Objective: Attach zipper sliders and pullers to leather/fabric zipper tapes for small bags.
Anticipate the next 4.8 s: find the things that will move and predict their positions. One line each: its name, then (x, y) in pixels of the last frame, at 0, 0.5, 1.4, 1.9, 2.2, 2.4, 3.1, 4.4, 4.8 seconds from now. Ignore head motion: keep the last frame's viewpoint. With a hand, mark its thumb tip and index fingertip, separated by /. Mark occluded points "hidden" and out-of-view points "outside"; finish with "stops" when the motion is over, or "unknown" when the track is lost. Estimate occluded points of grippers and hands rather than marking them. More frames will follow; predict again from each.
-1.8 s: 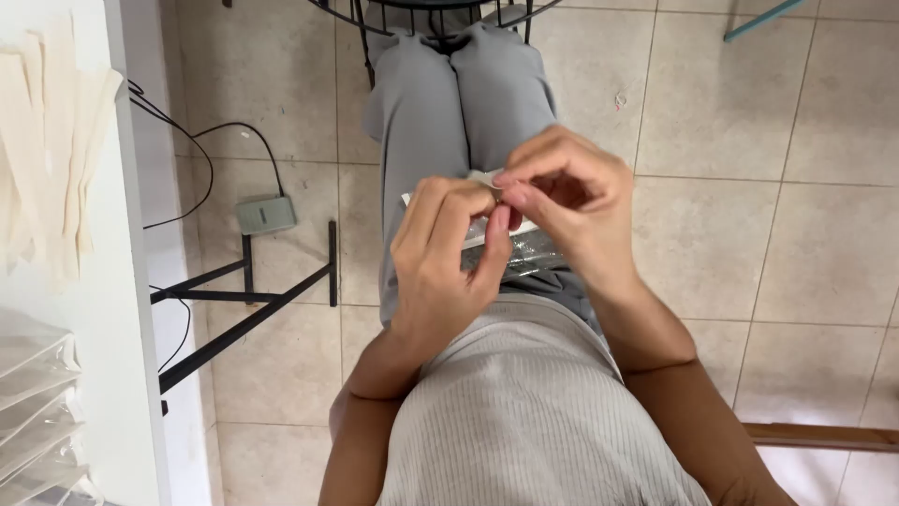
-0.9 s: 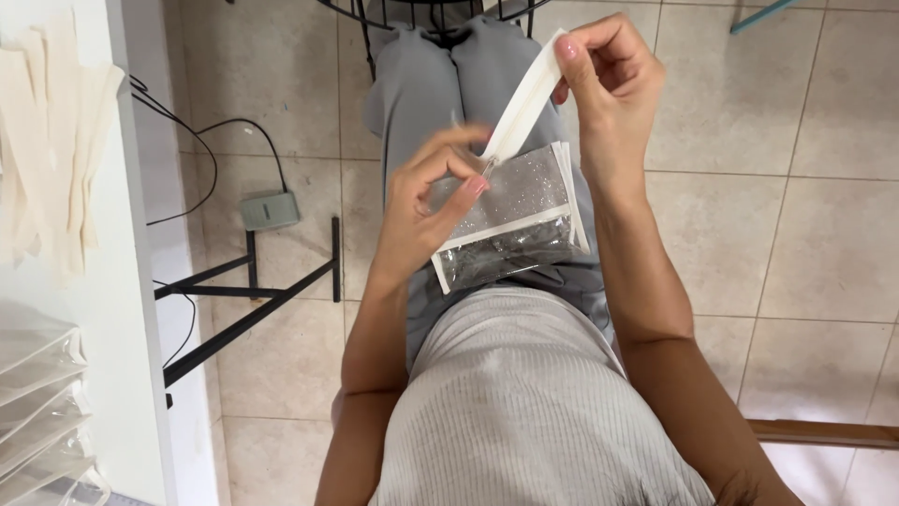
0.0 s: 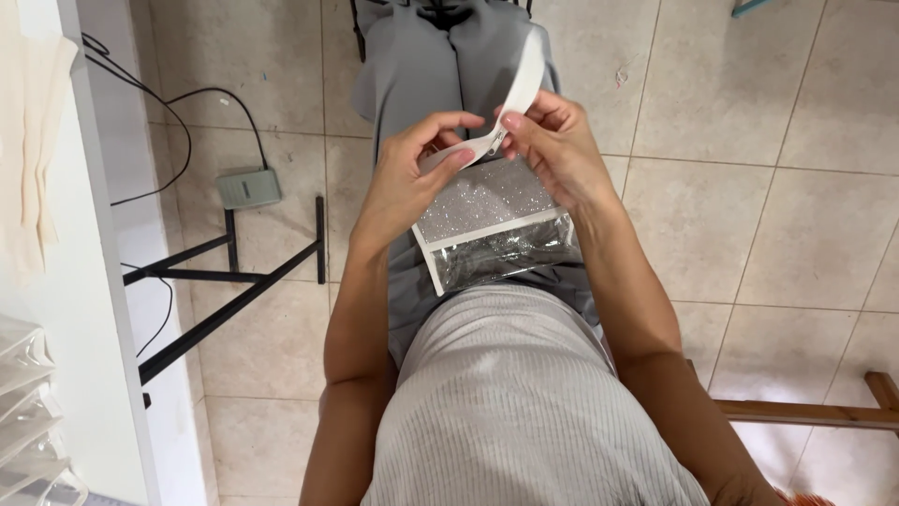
white zipper tape: (506, 124) (447, 94) (442, 122) (338, 125) (401, 126) (448, 125) (450, 150) (485, 163) (487, 168)
small metal zipper slider: (499, 139) (466, 121) (476, 134) hidden hidden hidden hidden (499, 156) (499, 163)
left hand: (472, 153)/(477, 120) (446, 93)/(463, 78) (409, 113)/(409, 94) (231, 120)/(229, 93) (374, 104)/(381, 83) (448, 126)/(457, 111) (486, 152)/(485, 142) (487, 171)/(484, 159) (484, 172)/(480, 160)
right hand: (507, 118)/(500, 109) (492, 125)/(519, 97) (483, 138)/(472, 160) (614, 91)/(600, 107) (578, 104)/(565, 90) (505, 143)/(498, 119) (493, 159)/(502, 146) (502, 164)/(518, 156) (499, 166)/(520, 165)

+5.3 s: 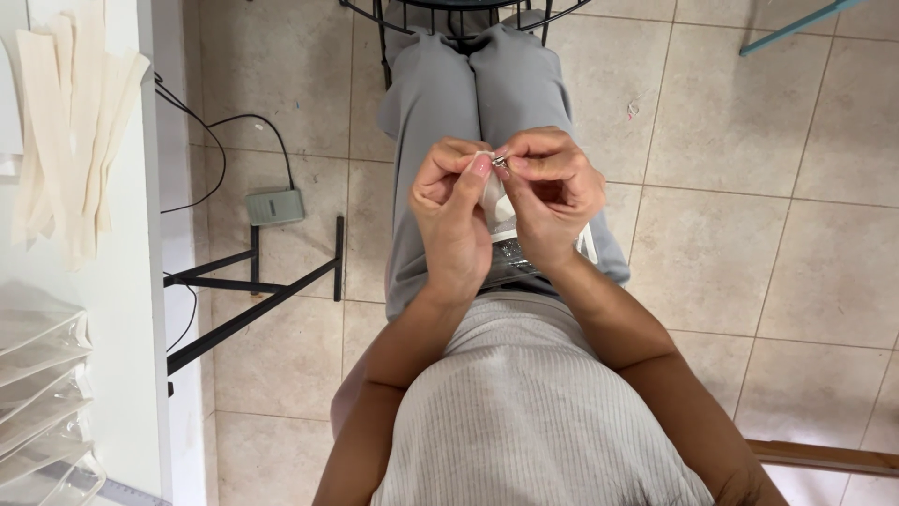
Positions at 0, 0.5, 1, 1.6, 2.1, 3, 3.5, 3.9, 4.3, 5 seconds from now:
white zipper tape: (492, 190) (488, 163) (496, 157) (490, 186) (471, 195) (465, 196) (489, 148) (508, 166) (514, 161) (511, 189)
small metal zipper slider: (500, 162) (509, 155) (513, 154) (521, 151) (511, 169) stops
left hand: (482, 163)/(479, 173) (495, 157)/(491, 150) (496, 167)/(490, 156) (502, 181)/(493, 175) (501, 183)/(489, 180) (498, 185)/(484, 179) (499, 177)/(497, 164) (497, 192)/(491, 184) (526, 193)/(504, 165) (500, 176)/(493, 168)
right hand: (497, 161)/(521, 166) (515, 157)/(531, 161) (515, 159)/(537, 159) (533, 153)/(541, 147) (516, 169)/(531, 174) (510, 178)/(517, 174) (505, 172)/(517, 169) (507, 187)/(520, 169) (520, 169)/(527, 163) (516, 176)/(523, 169)

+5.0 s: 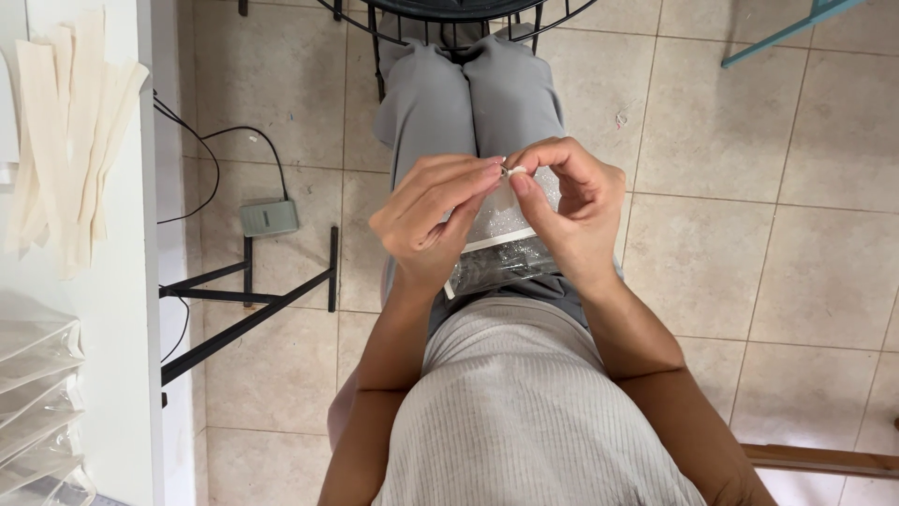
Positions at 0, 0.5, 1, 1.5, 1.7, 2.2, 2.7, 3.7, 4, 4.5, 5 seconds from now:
white zipper tape: (508, 188) (506, 188) (500, 195) (497, 202) (508, 175) (502, 200) (501, 192) (452, 153) (451, 142) (502, 169) (495, 225)
small metal zipper slider: (504, 171) hidden hidden hidden hidden hidden hidden (481, 171) (448, 151) (515, 227) (472, 194)
left hand: (498, 176)/(491, 167) (495, 167)/(494, 162) (494, 172)/(497, 163) (496, 174)/(498, 165) (497, 173)/(495, 167) (501, 181)/(500, 176) (488, 175)/(488, 173) (459, 203)/(463, 196) (439, 152)/(442, 139) (511, 228)/(512, 219) (461, 193)/(456, 189)
right hand: (514, 177)/(520, 169) (512, 183)/(515, 175) (511, 189)/(510, 176) (506, 183)/(510, 176) (507, 182)/(508, 174) (510, 190)/(517, 180) (496, 203)/(504, 177) (494, 167)/(503, 161) (495, 201)/(508, 201) (524, 161)/(522, 144) (513, 196)/(517, 189)

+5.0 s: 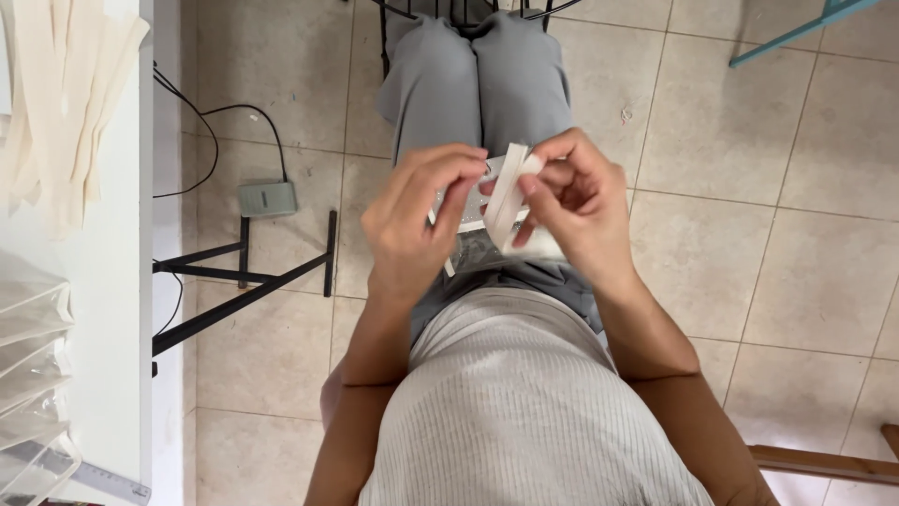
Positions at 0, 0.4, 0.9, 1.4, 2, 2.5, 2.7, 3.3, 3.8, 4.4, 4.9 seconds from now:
white zipper tape: (506, 204) (497, 214) (505, 200) (509, 199) (509, 216) (505, 220) (506, 221) (495, 210) (516, 207) (510, 206) (501, 167)
small metal zipper slider: (486, 167) hidden hidden hidden hidden hidden hidden (539, 187) (523, 198) (518, 198) (508, 196)
left hand: (474, 167)/(471, 161) (477, 164)/(477, 161) (485, 166)/(482, 160) (484, 173)/(492, 165) (483, 171)/(503, 153) (519, 180)/(511, 166) (516, 190)/(502, 159) (515, 195)/(513, 186) (511, 198)/(504, 188) (510, 206)/(505, 191) (504, 204)/(494, 193)
right hand: (527, 174)/(531, 166) (508, 186)/(506, 169) (505, 191)/(510, 187) (504, 187)/(510, 188) (504, 175)/(503, 163) (515, 167)/(516, 156) (524, 172)/(528, 166) (548, 181)/(550, 177) (532, 196)/(537, 193) (525, 203)/(531, 200) (519, 207)/(527, 186)

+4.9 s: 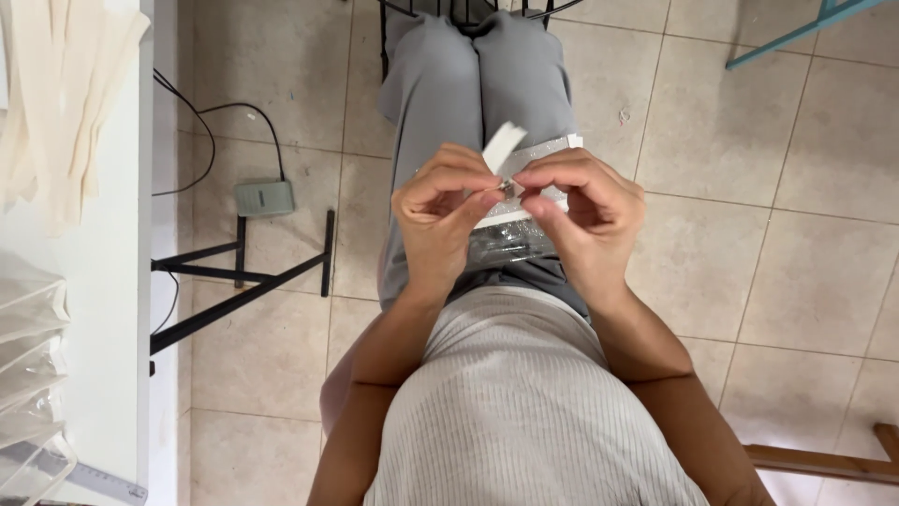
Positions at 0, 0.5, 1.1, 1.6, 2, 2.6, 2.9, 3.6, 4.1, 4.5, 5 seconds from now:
white zipper tape: (499, 157) (507, 190) (516, 200) (524, 171) (493, 169) (489, 175) (494, 175) (514, 160) (510, 167) (519, 163) (523, 163)
small metal zipper slider: (506, 187) (512, 193) (512, 201) (508, 204) (501, 183) (503, 171) (505, 164) (500, 168) (510, 175) hidden hidden
left hand: (503, 195)/(492, 184) (505, 193)/(491, 173) (506, 192)/(500, 184) (504, 191)/(506, 187) (490, 179)/(491, 169) (487, 172)/(482, 161) (492, 170)/(489, 155) (497, 175)/(488, 163) (494, 171)/(499, 162) (490, 173)/(501, 164) (507, 177)/(515, 163)
right hand: (517, 198)/(525, 177) (523, 196)/(526, 187) (523, 200)/(530, 189) (520, 206)/(527, 195) (515, 195)/(536, 182) (501, 181)/(509, 164) (506, 176)/(523, 168) (508, 178)/(520, 157) (517, 183)/(519, 171) (520, 180)/(522, 168) (523, 168)/(531, 161)

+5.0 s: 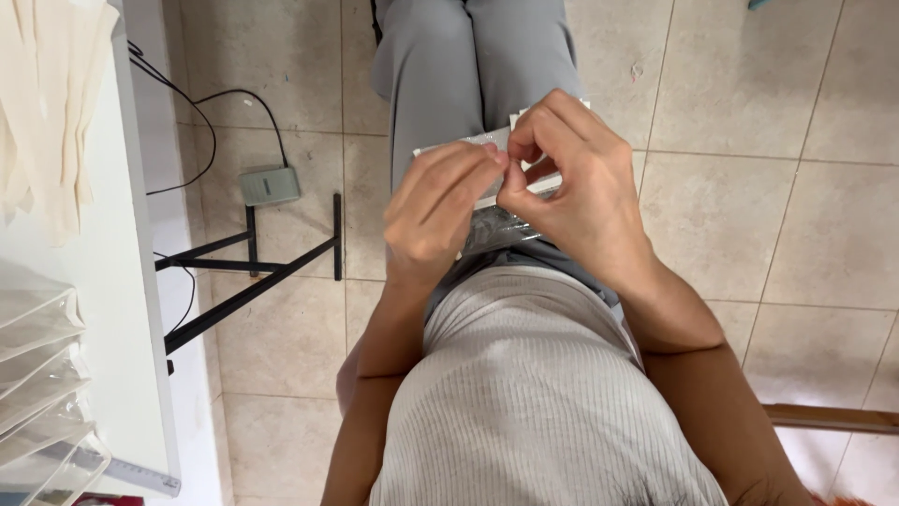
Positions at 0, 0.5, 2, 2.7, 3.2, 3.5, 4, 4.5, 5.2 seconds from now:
white zipper tape: (508, 152) (499, 160) (480, 158) (501, 166) (499, 188) (487, 286) (487, 195) (498, 194) (498, 183)
small metal zipper slider: hidden hidden (494, 163) (516, 169) (550, 248) (528, 228) (491, 195) (490, 179) (496, 178)
left hand: (493, 167)/(498, 154) (486, 158)/(490, 148) (482, 163)/(481, 159) (504, 186)/(472, 156) (543, 254)/(536, 244) (578, 397)/(572, 391) (491, 204)/(483, 188) (484, 181)/(485, 169) (489, 168)/(484, 158)
right hand: (511, 156)/(517, 149) (506, 156)/(504, 153) (503, 162)/(506, 156) (531, 164)/(538, 158) (550, 242)/(573, 213) (551, 366)/(567, 348) (523, 205)/(537, 173) (503, 182)/(510, 172) (501, 175)/(507, 162)

